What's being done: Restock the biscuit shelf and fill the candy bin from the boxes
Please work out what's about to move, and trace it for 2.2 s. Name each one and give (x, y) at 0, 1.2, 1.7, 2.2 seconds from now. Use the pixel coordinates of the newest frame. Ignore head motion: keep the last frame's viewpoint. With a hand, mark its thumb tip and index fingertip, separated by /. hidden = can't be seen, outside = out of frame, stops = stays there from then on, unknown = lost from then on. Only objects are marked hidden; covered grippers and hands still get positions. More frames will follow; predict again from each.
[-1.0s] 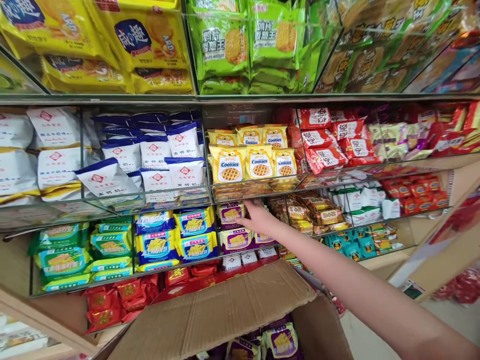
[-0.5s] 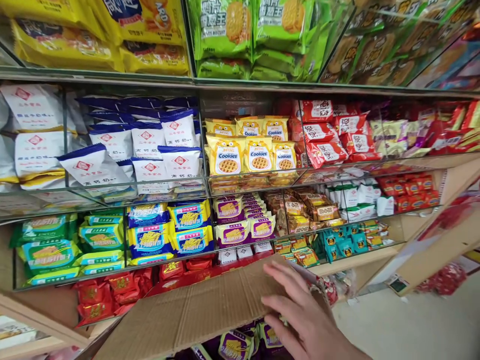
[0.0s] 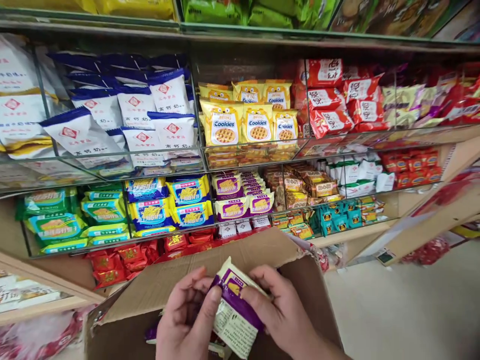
purple and cream biscuit packet: (239, 308) (244, 275) (257, 289) (252, 183)
left hand: (217, 292)/(205, 274) (211, 261)/(223, 252) unknown
right hand: (245, 288)/(244, 294) (259, 306)/(270, 323) (262, 287)/(251, 245) (260, 184)/(267, 180)

